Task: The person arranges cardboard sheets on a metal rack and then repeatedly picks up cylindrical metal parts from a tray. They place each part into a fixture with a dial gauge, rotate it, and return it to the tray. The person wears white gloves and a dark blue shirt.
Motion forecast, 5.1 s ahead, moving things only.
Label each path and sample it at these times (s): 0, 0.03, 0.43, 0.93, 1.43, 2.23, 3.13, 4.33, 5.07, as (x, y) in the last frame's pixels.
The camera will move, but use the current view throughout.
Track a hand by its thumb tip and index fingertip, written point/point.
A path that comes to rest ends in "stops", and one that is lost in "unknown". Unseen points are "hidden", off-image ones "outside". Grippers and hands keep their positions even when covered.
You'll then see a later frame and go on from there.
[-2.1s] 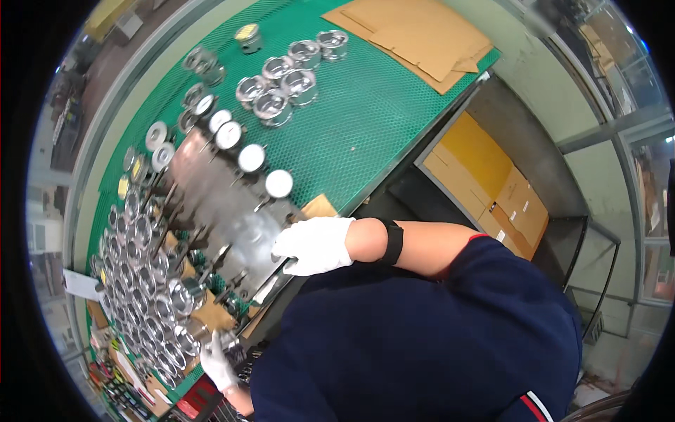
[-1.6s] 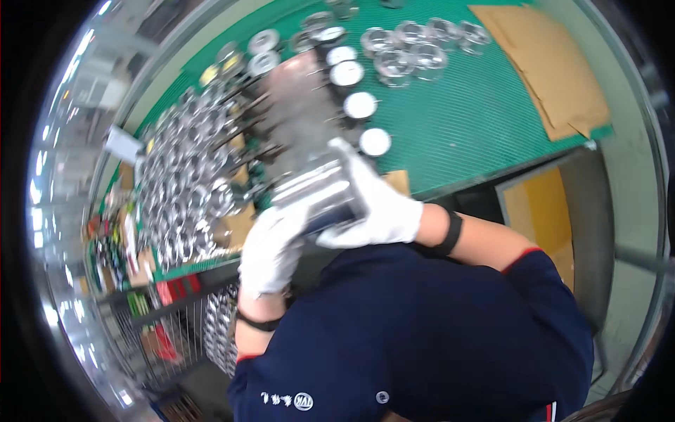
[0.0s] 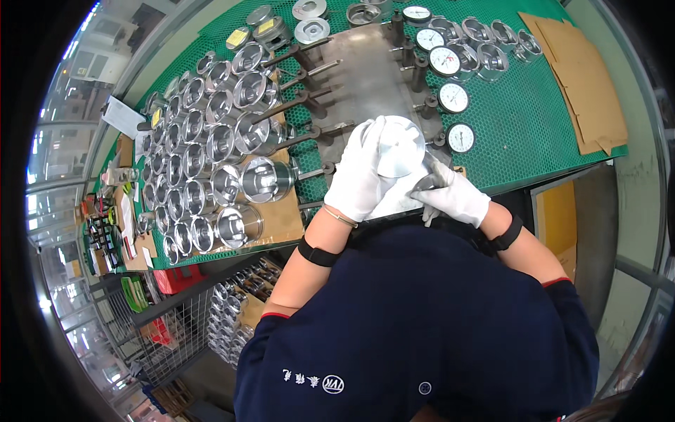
shiny aluminium piston: (398, 147) (398, 147) (396, 146) (497, 140) (523, 67) hidden hidden hidden (518, 63)
shiny aluminium piston: (238, 225) (238, 225) (238, 225) (238, 225) (232, 222) (236, 227) (236, 224) (235, 229) (370, 202)
left hand: (404, 174)/(382, 118) (404, 173)/(382, 118) (404, 172)/(381, 118) (351, 170)/(330, 136) (257, 218)/(236, 223) (259, 206)/(245, 212) (261, 211)/(249, 211) (263, 213)/(247, 213) (345, 208)/(355, 183)
right hand: (417, 196)/(421, 155) (417, 196)/(421, 155) (416, 197)/(421, 154) (521, 141)/(509, 114) (522, 76)/(517, 77) (523, 52)/(513, 42) (425, 5)/(407, 1) (472, 35)/(453, 21) (390, 226)/(374, 142)

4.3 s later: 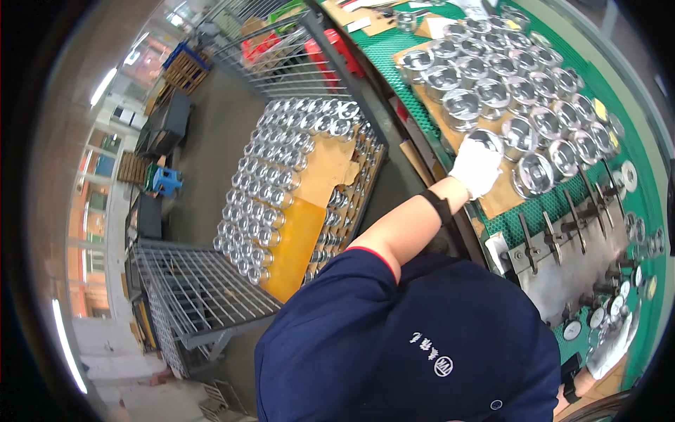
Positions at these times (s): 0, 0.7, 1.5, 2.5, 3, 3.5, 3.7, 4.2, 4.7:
shiny aluminium piston: (484, 147) (564, 290) (560, 291) (570, 287) (569, 344) (577, 382) (587, 376) (596, 377) (596, 377)
shiny aluminium piston: (533, 174) (533, 174) (533, 174) (533, 174) (533, 174) (529, 171) (525, 168) (541, 200) (571, 298)
left hand: (499, 172)/(494, 155) (556, 271)/(559, 268) (545, 300)/(580, 277) (550, 293)/(590, 273) (567, 299)/(585, 286) (520, 186)/(517, 171) (518, 185)/(511, 168) (541, 173)/(530, 181) (545, 281)/(558, 266)
right hand: (631, 320)/(636, 305) (534, 303)/(590, 279) (531, 313)/(544, 302) (535, 311)/(551, 303) (568, 358)/(579, 344) (571, 385)/(571, 379) (583, 375)/(582, 372) (591, 365)/(596, 358) (541, 311)/(585, 286)

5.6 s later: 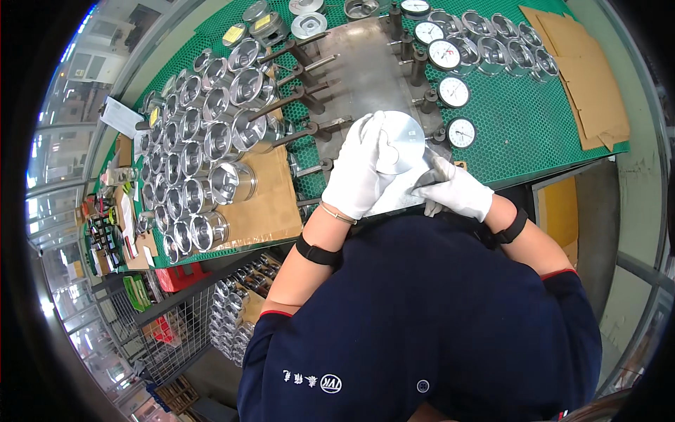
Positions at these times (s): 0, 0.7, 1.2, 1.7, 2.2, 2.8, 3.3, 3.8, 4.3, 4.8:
shiny aluminium piston: (395, 142) (393, 141) (535, 94) (554, 95) stops
shiny aluminium piston: (232, 181) (232, 181) (232, 181) (234, 190) (330, 187) (395, 159) (395, 142) (395, 141) (420, 169) (537, 92)
left hand: (397, 169)/(381, 112) (397, 162)/(381, 114) (259, 154)/(228, 141) (249, 190)/(236, 197) (313, 207)/(301, 178) (397, 180)/(380, 129) (401, 168)/(382, 109) (403, 167)/(381, 108) (399, 166)/(392, 130) (220, 203)/(192, 207)
right hand: (420, 194)/(421, 151) (417, 195)/(421, 148) (544, 111)/(536, 105) (556, 99)/(551, 99) (427, 181)/(402, 130) (413, 182)/(409, 127) (417, 194)/(422, 150) (416, 194)/(422, 149) (436, 184)/(437, 128) (537, 102)/(534, 97)

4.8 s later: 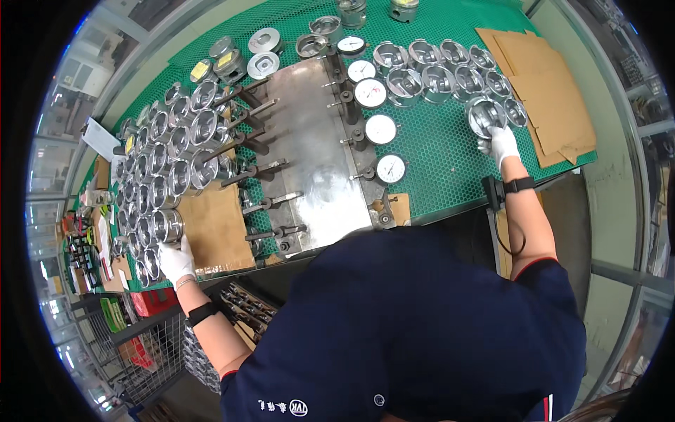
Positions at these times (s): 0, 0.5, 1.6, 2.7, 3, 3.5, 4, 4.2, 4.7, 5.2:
shiny aluminium piston: (172, 256) (181, 259) (321, 202) (316, 184) (372, 208) (455, 118) (451, 116) stops
shiny aluminium piston: (166, 226) (166, 226) (166, 226) (166, 226) (166, 226) (166, 226) (163, 228) (168, 224) (173, 232) (214, 255)
shiny aluminium piston: (145, 232) (145, 232) (145, 232) (145, 232) (145, 232) (145, 232) (145, 232) (145, 232) (166, 228) (191, 223)
left hand: (184, 234)/(160, 236) (192, 239)/(185, 249) (330, 218)/(314, 170) (331, 202)/(313, 157) (319, 264)/(323, 211) outside (175, 231)/(159, 233) (164, 225)/(150, 228) (172, 226)/(161, 221) (206, 244)/(195, 225)
right hand: (488, 126)/(485, 121) (479, 121)/(496, 114) (357, 226)/(352, 175) (353, 229)/(359, 181) (407, 196)/(403, 157) (468, 126)/(462, 126) (466, 120)/(460, 121) (477, 137)/(472, 137) (463, 132)/(458, 116) outside

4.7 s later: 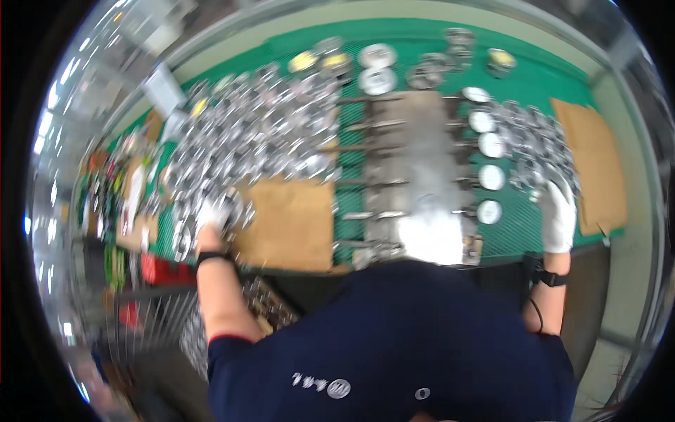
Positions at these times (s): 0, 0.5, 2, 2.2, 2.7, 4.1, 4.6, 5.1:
shiny aluminium piston: hidden hidden hidden hidden (235, 269) (438, 209) (437, 208) (500, 244)
shiny aluminium piston: (236, 211) (300, 248) stops
shiny aluminium piston: (232, 204) (263, 208) (288, 206) stops
shiny aluminium piston: hidden hidden hidden (211, 225) (235, 223) stops
left hand: (229, 204)/(216, 195) (271, 234)/(262, 211) (216, 213)/(201, 192) (219, 239)/(201, 224) (221, 252)/(210, 245) (434, 233)/(432, 184) (433, 227)/(431, 182) (432, 246)/(436, 215)
right hand: (547, 195)/(545, 181) (510, 420)/(528, 392) (489, 313)/(487, 308) (545, 253)/(540, 265) (521, 227)/(515, 238) (442, 257)/(448, 223) (442, 255)/(446, 227) (518, 234)/(516, 201)

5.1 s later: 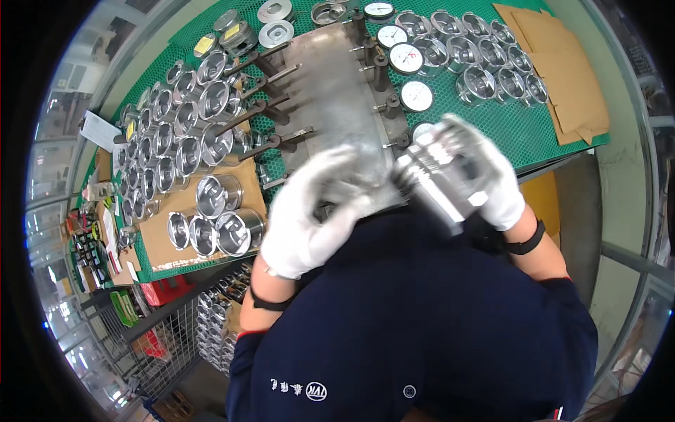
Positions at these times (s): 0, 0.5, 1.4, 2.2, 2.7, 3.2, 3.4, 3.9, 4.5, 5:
shiny aluminium piston: (441, 177) (451, 96) (445, 86) stops
shiny aluminium piston: (238, 232) (237, 229) (347, 194) (361, 153) (359, 149) (458, 152) (529, 118) (541, 122) (539, 128) (539, 128)
shiny aluminium piston: (205, 235) (205, 235) (205, 235) (205, 235) (205, 235) (205, 235) (205, 235) (210, 232) (298, 207) (352, 180)
left hand: (346, 200)/(341, 161) (259, 220)/(243, 227) (323, 208)/(338, 208) (368, 182)/(348, 123) (367, 176)/(346, 118) (321, 189)/(304, 152) (226, 200)/(196, 193) (216, 217)/(210, 220) (265, 211)/(284, 209) (354, 204)/(335, 153)
right hand: (462, 160)/(452, 118) (453, 108)/(448, 111) (364, 224)/(344, 138) (384, 209)/(390, 165) (383, 204)/(389, 159) (482, 153)/(465, 131) (536, 131)/(530, 123) (547, 124)/(542, 128) (374, 225)/(351, 135) (369, 198)/(348, 146)

